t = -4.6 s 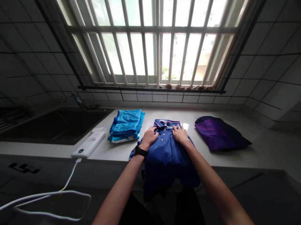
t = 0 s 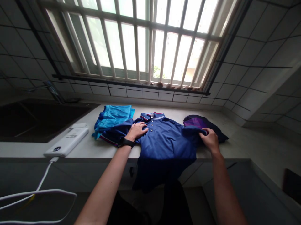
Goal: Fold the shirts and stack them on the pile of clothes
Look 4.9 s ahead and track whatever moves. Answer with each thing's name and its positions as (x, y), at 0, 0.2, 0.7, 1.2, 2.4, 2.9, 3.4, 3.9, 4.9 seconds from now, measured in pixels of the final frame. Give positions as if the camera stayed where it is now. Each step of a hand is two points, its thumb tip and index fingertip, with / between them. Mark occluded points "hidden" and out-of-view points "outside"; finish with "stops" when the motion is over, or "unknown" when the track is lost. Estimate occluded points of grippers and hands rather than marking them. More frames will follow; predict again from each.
navy blue polo shirt: (163, 146) (163, 146) (162, 146) (162, 147) (162, 146) (155, 146) (153, 146) stops
left hand: (148, 129)/(148, 127) (147, 129)/(148, 127) (148, 129)/(148, 127) (147, 129)/(148, 127) (140, 149)/(139, 154) (106, 161)/(103, 169) (102, 150)/(98, 146) (131, 132)/(131, 129) (102, 117)/(97, 119)
right hand: (199, 133)/(200, 131) (201, 133)/(204, 134) (200, 142)/(200, 139) (184, 125)/(180, 126) (170, 125)/(168, 121) stops

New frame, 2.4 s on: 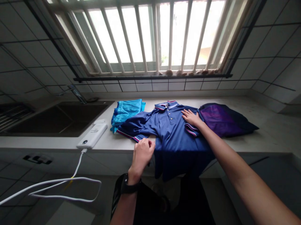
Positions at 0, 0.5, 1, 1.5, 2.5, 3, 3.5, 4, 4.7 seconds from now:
navy blue polo shirt: (175, 137) (168, 138) (165, 138) (167, 136) (166, 135) (170, 137) stops
left hand: (154, 141)/(152, 145) (124, 152)/(122, 159) (119, 143)/(116, 138) (143, 125)/(143, 122) (116, 112)/(112, 115) (153, 115)/(153, 115) (151, 116)/(150, 113) (158, 113)/(157, 119) (157, 112)/(152, 106)
right hand: (183, 115)/(181, 111) (183, 115)/(181, 111) (183, 115)/(181, 111) (182, 115)/(181, 111) (182, 115)/(181, 111) (182, 115)/(180, 111) (182, 115)/(180, 111) (182, 115)/(180, 111) (181, 109)/(181, 111)

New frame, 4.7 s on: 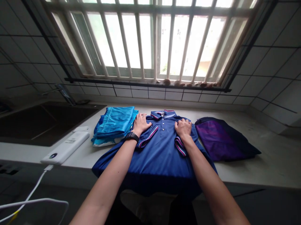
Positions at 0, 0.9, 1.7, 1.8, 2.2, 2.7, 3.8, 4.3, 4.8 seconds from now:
navy blue polo shirt: (161, 153) (160, 153) (160, 153) (160, 153) (159, 153) (159, 154) (161, 160) (158, 165) (159, 167)
left hand: (150, 122)/(146, 116) (154, 124)/(160, 121) (156, 116)/(156, 114) (155, 117)/(154, 110) (154, 117)/(156, 112) (153, 115)/(154, 110) (159, 123)/(160, 130) (147, 141)/(142, 143) (147, 173)/(153, 152)
right hand: (176, 122)/(177, 123) (180, 118)/(180, 119) (174, 120)/(181, 122) (175, 120)/(181, 121) (175, 120)/(182, 121) (174, 123)/(175, 123) (184, 115)/(181, 123) (181, 152)/(177, 145) (180, 178)/(175, 153)

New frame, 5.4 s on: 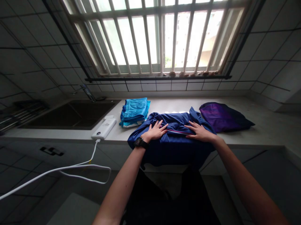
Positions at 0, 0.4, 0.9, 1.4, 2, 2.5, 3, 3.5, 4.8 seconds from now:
navy blue polo shirt: (170, 137) (174, 134) (173, 131) (175, 130) (176, 131) (174, 132) (176, 133) (174, 135) (176, 123)
left hand: (167, 130)/(167, 124) (168, 120)/(168, 116) (167, 112)/(167, 110) (164, 110)/(167, 109) (157, 117)/(161, 117) (159, 140)/(164, 135) (150, 138)/(155, 138) (163, 129)/(164, 124) (156, 120)/(160, 120)
right hand: (185, 137)/(183, 126) (183, 123)/(183, 116) (181, 113)/(182, 110) (184, 117)/(183, 112) (199, 116)/(195, 121) (198, 138)/(189, 133) (208, 132)/(205, 134) (184, 126)/(182, 121) (194, 124)/(194, 126)

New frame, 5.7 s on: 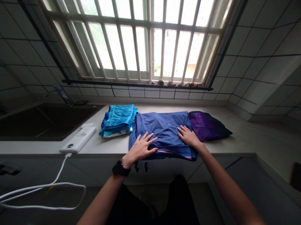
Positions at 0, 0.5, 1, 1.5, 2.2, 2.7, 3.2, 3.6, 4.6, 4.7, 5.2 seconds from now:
navy blue polo shirt: (163, 134) (162, 140) (161, 140) (163, 139) (165, 140) (159, 139) (158, 139) (165, 138) (165, 131) (162, 130) (165, 131)
left hand: (158, 149)/(158, 139) (151, 153)/(153, 147) (138, 153)/(131, 163) (138, 141)/(135, 140) (143, 138)/(148, 135) (138, 117)/(137, 108) (139, 132)/(137, 127) (145, 132)/(146, 130) (145, 141)/(146, 134) (146, 144)/(145, 135) (143, 148)/(149, 138)
right hand: (178, 134)/(177, 128) (179, 145)/(180, 136) (179, 144)/(180, 136) (178, 144)/(180, 136) (172, 128)/(171, 123) (181, 130)/(184, 134) unknown

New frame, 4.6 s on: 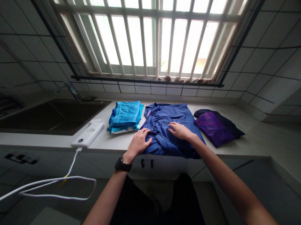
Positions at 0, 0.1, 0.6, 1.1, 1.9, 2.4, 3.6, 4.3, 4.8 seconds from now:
navy blue polo shirt: (171, 129) (169, 128) (172, 129) (171, 134) (171, 135) (173, 138) (166, 134) (169, 136) (173, 141)
left hand: (151, 138)/(152, 131) (152, 141)/(152, 132) (150, 145)/(155, 136) (150, 158)/(156, 152) (141, 138)/(145, 141) (132, 135)/(140, 128) (159, 144)/(157, 133) (150, 152)/(159, 144) (156, 139)/(156, 133)
right hand: (170, 129)/(168, 125) (170, 144)/(166, 135) (197, 149)/(188, 146) (209, 141)/(202, 138) (208, 141)/(198, 137) (218, 147)/(210, 143) (180, 123)/(176, 119) (179, 160)/(172, 139) (193, 144)/(186, 136)

